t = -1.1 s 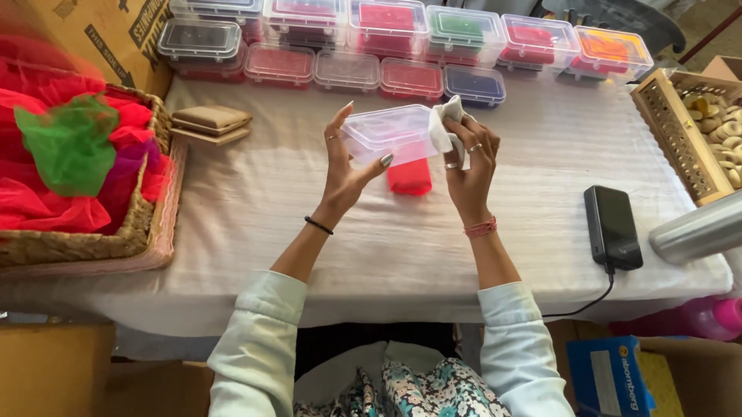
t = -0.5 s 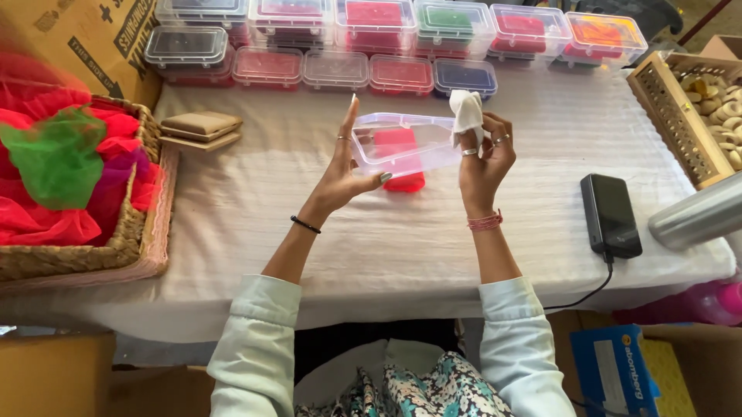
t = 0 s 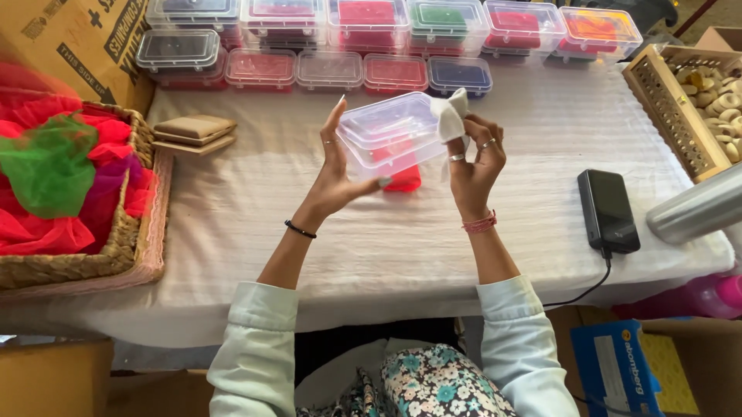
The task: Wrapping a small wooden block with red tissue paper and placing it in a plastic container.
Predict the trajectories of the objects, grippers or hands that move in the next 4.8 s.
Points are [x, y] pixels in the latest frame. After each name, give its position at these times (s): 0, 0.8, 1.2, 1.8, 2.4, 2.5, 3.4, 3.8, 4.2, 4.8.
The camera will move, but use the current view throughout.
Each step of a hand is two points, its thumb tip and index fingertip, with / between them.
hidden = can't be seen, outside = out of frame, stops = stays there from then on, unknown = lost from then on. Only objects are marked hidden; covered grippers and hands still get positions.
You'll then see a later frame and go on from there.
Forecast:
clear plastic container with hinged lid: [394, 134] [396, 147] [422, 166] [416, 166] [405, 175] [408, 168] [388, 144] [387, 173] [370, 143] [377, 143]
white wiping cloth: [450, 115] [468, 118] [419, 121] [421, 125] [389, 171] [404, 169] [398, 184] [443, 176] [427, 123] [436, 119]
left hand: [387, 181]/[342, 104] [381, 178]/[327, 94] [395, 231]/[395, 133] [395, 233]/[392, 132] [392, 215]/[369, 115] [389, 209]/[356, 108] [357, 183]/[323, 118] [321, 139]/[345, 148] [334, 140]/[354, 126] [352, 152]/[375, 128]
right hand: [445, 131]/[455, 123] [469, 125]/[469, 121] [444, 143]/[439, 124] [429, 143]/[423, 124] [398, 186]/[385, 173] [411, 175]/[400, 163] [409, 194]/[402, 167] [465, 164]/[454, 170] [432, 145]/[433, 133] [415, 154]/[407, 125]

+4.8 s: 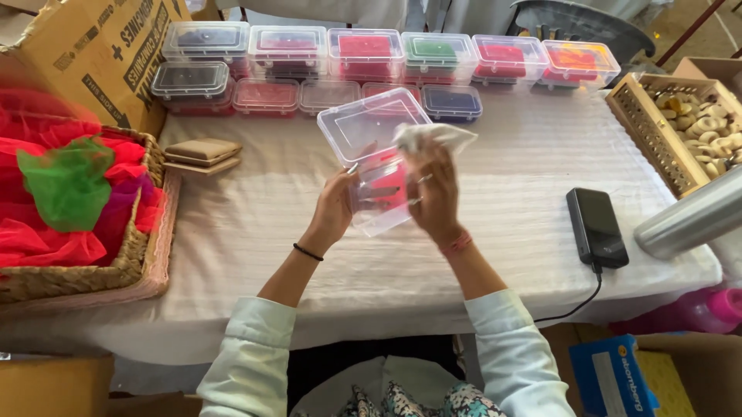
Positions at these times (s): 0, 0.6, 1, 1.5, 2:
clear plastic container with hinged lid: [377, 162] [380, 184] [389, 181] [392, 179] [343, 154]
white wiping cloth: [431, 139] [412, 159] [417, 144] [373, 177] [395, 139]
left hand: [353, 170]/[374, 148] [349, 173]/[375, 170] [360, 171]/[368, 200] [338, 167]/[366, 165] [278, 153]/[322, 139]
right hand: [413, 172]/[404, 145] [422, 162]/[413, 147] [423, 156]/[419, 139] [354, 213]/[353, 190] [386, 182]/[384, 157]

